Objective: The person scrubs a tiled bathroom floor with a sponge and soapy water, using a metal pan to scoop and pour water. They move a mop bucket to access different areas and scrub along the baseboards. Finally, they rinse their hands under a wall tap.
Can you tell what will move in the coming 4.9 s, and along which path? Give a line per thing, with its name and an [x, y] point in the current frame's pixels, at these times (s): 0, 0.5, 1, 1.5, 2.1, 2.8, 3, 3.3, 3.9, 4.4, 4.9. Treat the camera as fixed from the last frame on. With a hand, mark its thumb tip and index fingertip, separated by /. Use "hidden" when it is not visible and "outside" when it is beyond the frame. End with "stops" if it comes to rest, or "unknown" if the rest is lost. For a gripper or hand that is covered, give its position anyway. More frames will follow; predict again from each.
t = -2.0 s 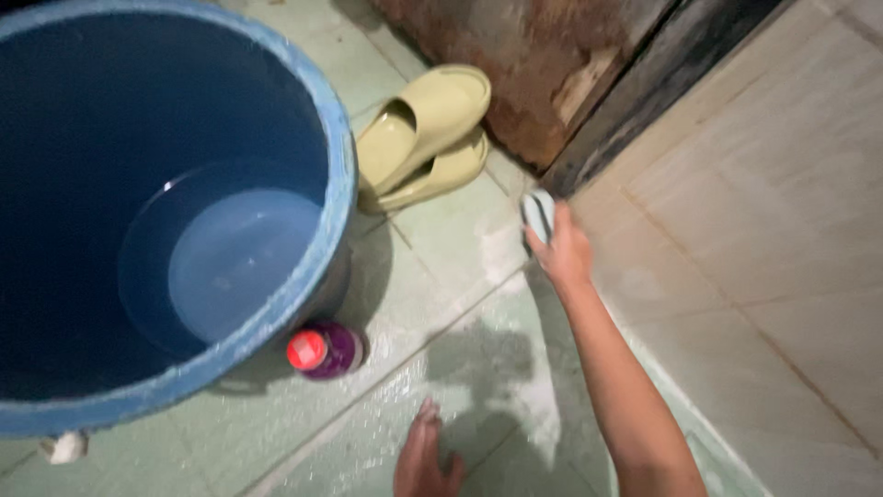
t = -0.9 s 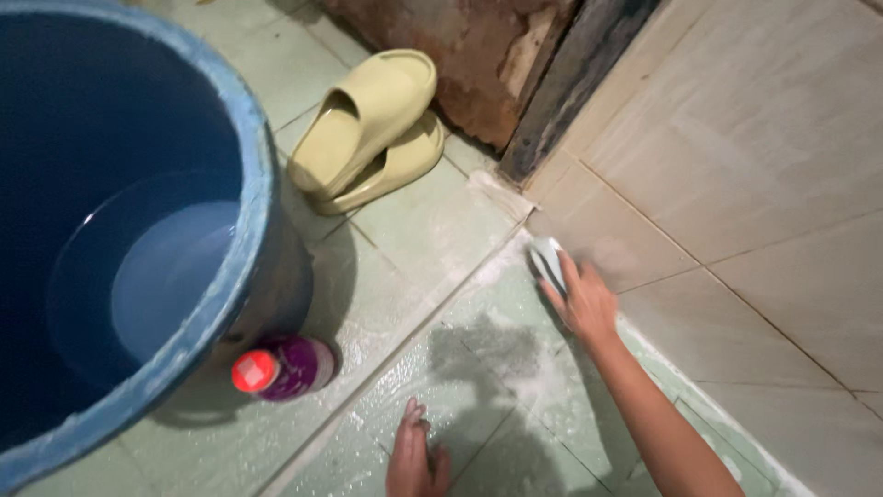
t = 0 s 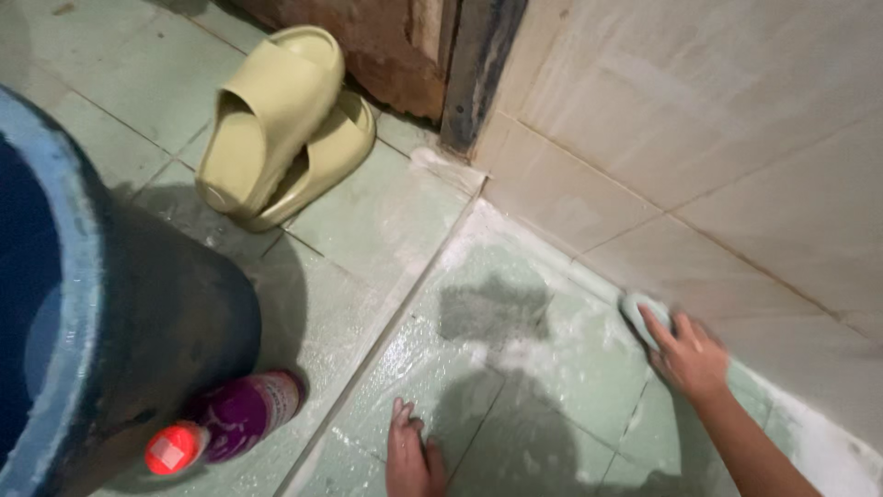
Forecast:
pale blue scrub brush: [644, 318] [502, 226] [618, 297] [477, 244] [504, 210] [607, 298] [667, 333] [555, 275] [747, 387] [846, 492] outside
translucent grey water dipper: hidden hidden hidden hidden hidden hidden hidden hidden outside outside [534, 473]
left hand: [429, 436]/[422, 420] [427, 436]/[423, 420] [429, 438]/[431, 426] [436, 421]/[431, 410] [445, 415]/[431, 403] [450, 421]/[434, 414] [452, 424]/[432, 415] [459, 430]/[438, 421] [458, 439]/[451, 437] outside [504, 491]/[485, 482]
right hand: [657, 347]/[642, 303] [518, 246]/[501, 214] [622, 328]/[615, 279] [458, 257]/[487, 235] [494, 235]/[514, 188] [595, 316]/[616, 275] [654, 350]/[685, 322] [543, 302]/[569, 270] [715, 405]/[753, 412] [816, 479]/outside outside

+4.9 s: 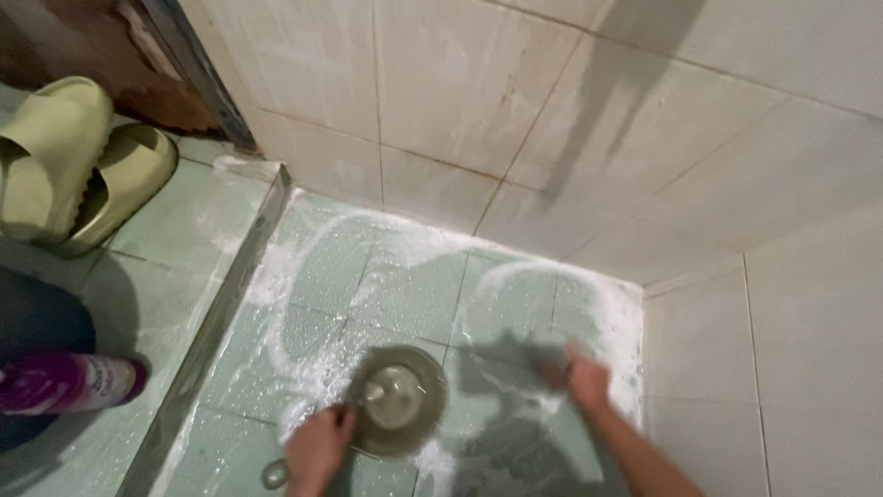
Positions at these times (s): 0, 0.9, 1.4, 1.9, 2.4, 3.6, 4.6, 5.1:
pale blue scrub brush: [555, 364] [517, 304] [434, 426] [501, 336] [464, 278] [418, 306] [575, 324] [552, 201]
translucent grey water dipper: [393, 400] [325, 388] [316, 385] [316, 385] [316, 385] [280, 366] [233, 304] [267, 349]
left hand: [352, 416]/[341, 419] [264, 423]/[262, 425] [355, 407]/[354, 390] [344, 387]/[333, 391] [329, 369]/[326, 369] [295, 404]/[300, 419] [241, 369]/[229, 368] [270, 396]/[214, 374]
right hand: [541, 363]/[563, 341] [501, 315]/[525, 310] [430, 449]/[448, 422] [494, 337]/[523, 346] [456, 280]/[485, 284] [412, 315]/[438, 306] [555, 318]/[586, 332] [530, 222]/[552, 238]

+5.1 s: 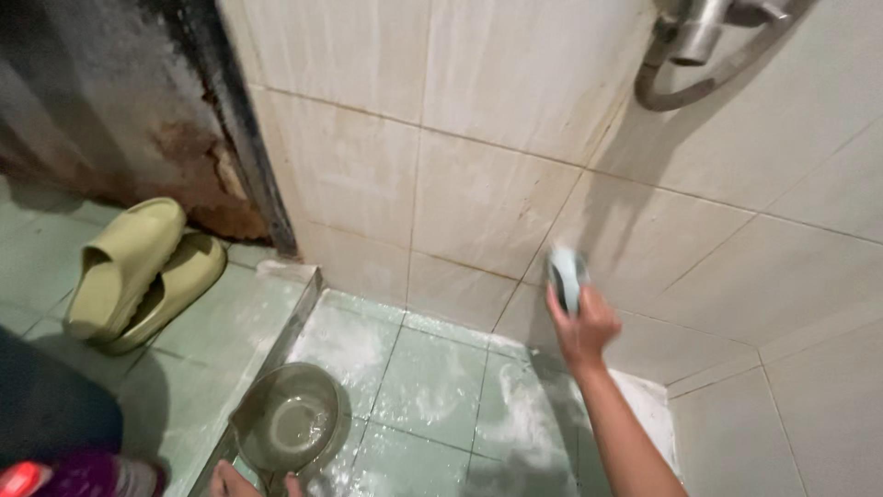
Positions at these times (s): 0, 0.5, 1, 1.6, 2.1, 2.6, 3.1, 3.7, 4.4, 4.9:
pale blue scrub brush: [567, 279] [500, 292] [492, 311] [481, 300] [487, 288] [493, 309] [476, 266] [501, 165] [485, 338] [581, 388]
translucent grey water dipper: [292, 421] [285, 402] stops
left hand: [291, 471]/[241, 445] [402, 477]/[393, 439] [408, 450]/[405, 428] [405, 471]/[405, 438] outside/[402, 448] outside/[403, 441] [411, 481]/[408, 445] [414, 472]/[405, 441] [402, 477]/[404, 449] outside/[407, 449]
right hand: [547, 298]/[569, 313] [511, 306]/[514, 311] [494, 314]/[491, 310] [479, 311]/[478, 310] [497, 291]/[500, 292] [486, 317]/[487, 316] [470, 281]/[473, 286] [489, 192]/[506, 208] [479, 351]/[492, 337] [567, 387]/[589, 385]

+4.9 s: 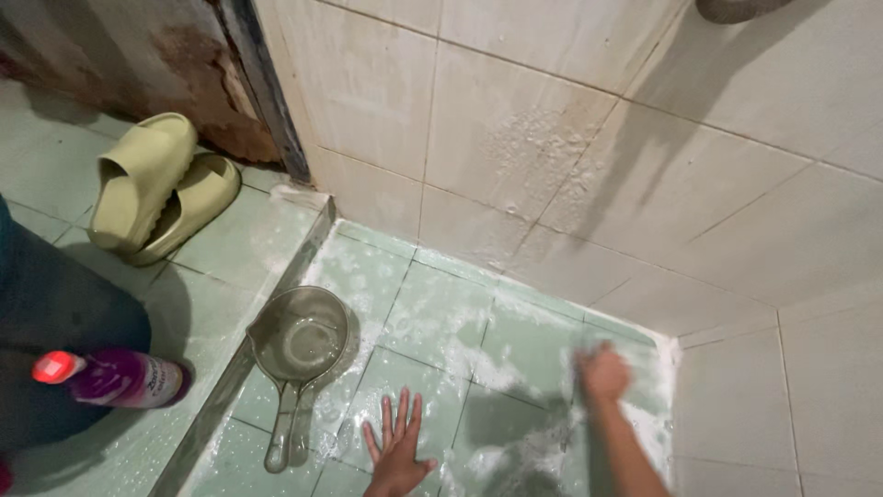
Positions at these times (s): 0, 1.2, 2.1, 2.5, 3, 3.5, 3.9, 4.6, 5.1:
pale blue scrub brush: [590, 355] [520, 325] [566, 385] [399, 312] [407, 419] [516, 480] [498, 440] [481, 496] outside
translucent grey water dipper: [301, 335] [307, 341] [362, 369] [270, 395] [276, 363] [303, 347] [298, 349] [323, 350] [323, 350]
left hand: [434, 467]/[414, 396] [319, 417]/[325, 416] [329, 454]/[319, 451] outside [285, 461]/[275, 466] [307, 431]/[296, 442] [298, 439]/[280, 444] outside outside
right hand: [577, 352]/[600, 352] [503, 325]/[530, 323] [550, 383]/[578, 392] [389, 321]/[409, 309] [392, 441]/[403, 425] [506, 493]/[533, 481] [477, 449]/[503, 453] outside outside

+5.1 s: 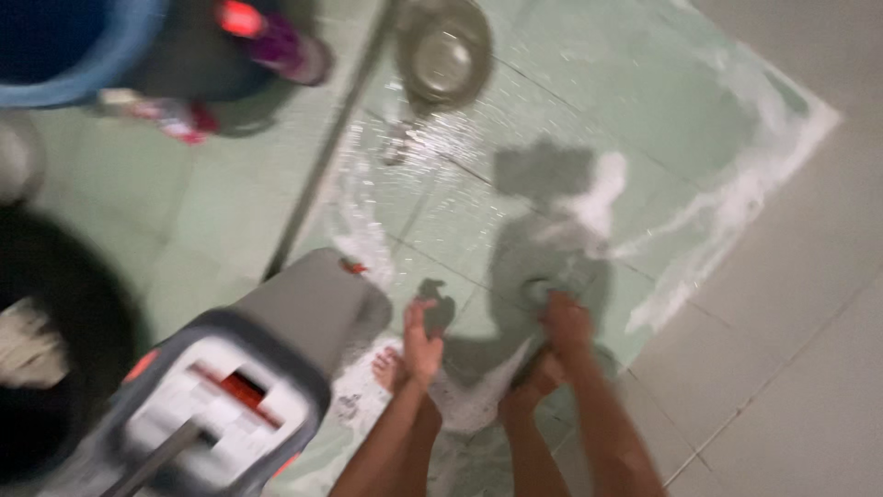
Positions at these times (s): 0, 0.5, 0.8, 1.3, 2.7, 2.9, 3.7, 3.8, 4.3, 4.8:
pale blue scrub brush: [544, 294] [600, 305] stops
grey and white mop bucket: [232, 393] [232, 393] [244, 428] [263, 388] [697, 137] [726, 115] hidden hidden hidden hidden
long-handled grey mop: [155, 461] [155, 461] [155, 461] [155, 461] outside outside hidden hidden hidden hidden
left hand: [436, 332]/[433, 302] outside/[212, 490] outside [200, 447]/[181, 422] [501, 167]/[490, 125] [517, 159]/[493, 107] [394, 346]/[372, 238] [358, 372]/[362, 254] unknown
right hand: [536, 317]/[545, 292] [460, 376]/[457, 353] [283, 409]/[307, 354] [331, 386]/[361, 344] [728, 180]/[729, 196] [734, 175]/[737, 193] unknown

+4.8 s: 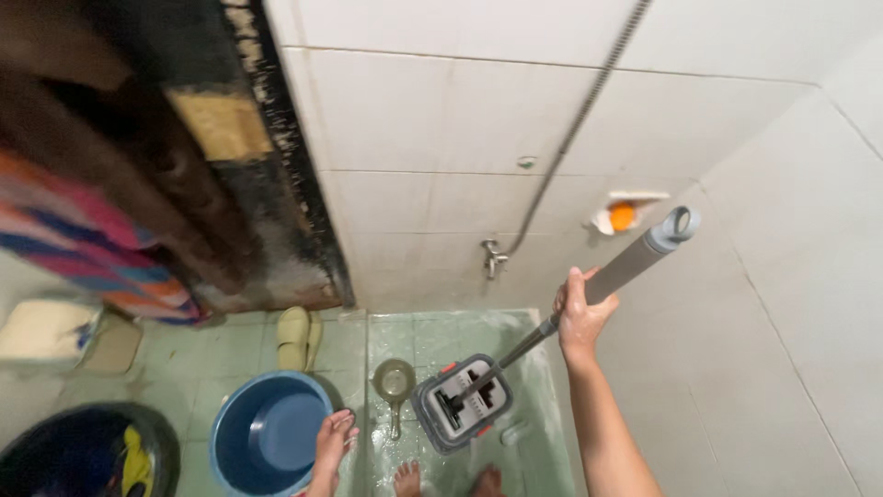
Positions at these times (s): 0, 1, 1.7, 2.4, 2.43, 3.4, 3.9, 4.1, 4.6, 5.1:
grey and white mop bucket: [462, 402] [503, 329] [491, 305] stops
long-handled grey mop: [559, 318] [517, 239] [501, 296] stops
chrome wall tap: [493, 257] [493, 257] [493, 257] [481, 281] stops
left hand: [351, 414]/[352, 405] [459, 343]/[459, 341] [478, 299]/[476, 297] [467, 300]/[475, 299] [467, 299]/[475, 298] [465, 301]/[479, 299] [466, 313]/[472, 310] [466, 311]/[480, 310] [467, 321]/[470, 319] [451, 318]/[464, 315]
right hand: [573, 268]/[579, 282] [487, 216]/[496, 215] [521, 279]/[522, 281] [487, 284]/[483, 278] [488, 284]/[485, 278] [466, 308]/[463, 299] [471, 314]/[467, 310] [470, 318]/[467, 319] [471, 324]/[469, 324] [475, 317]/[467, 314]

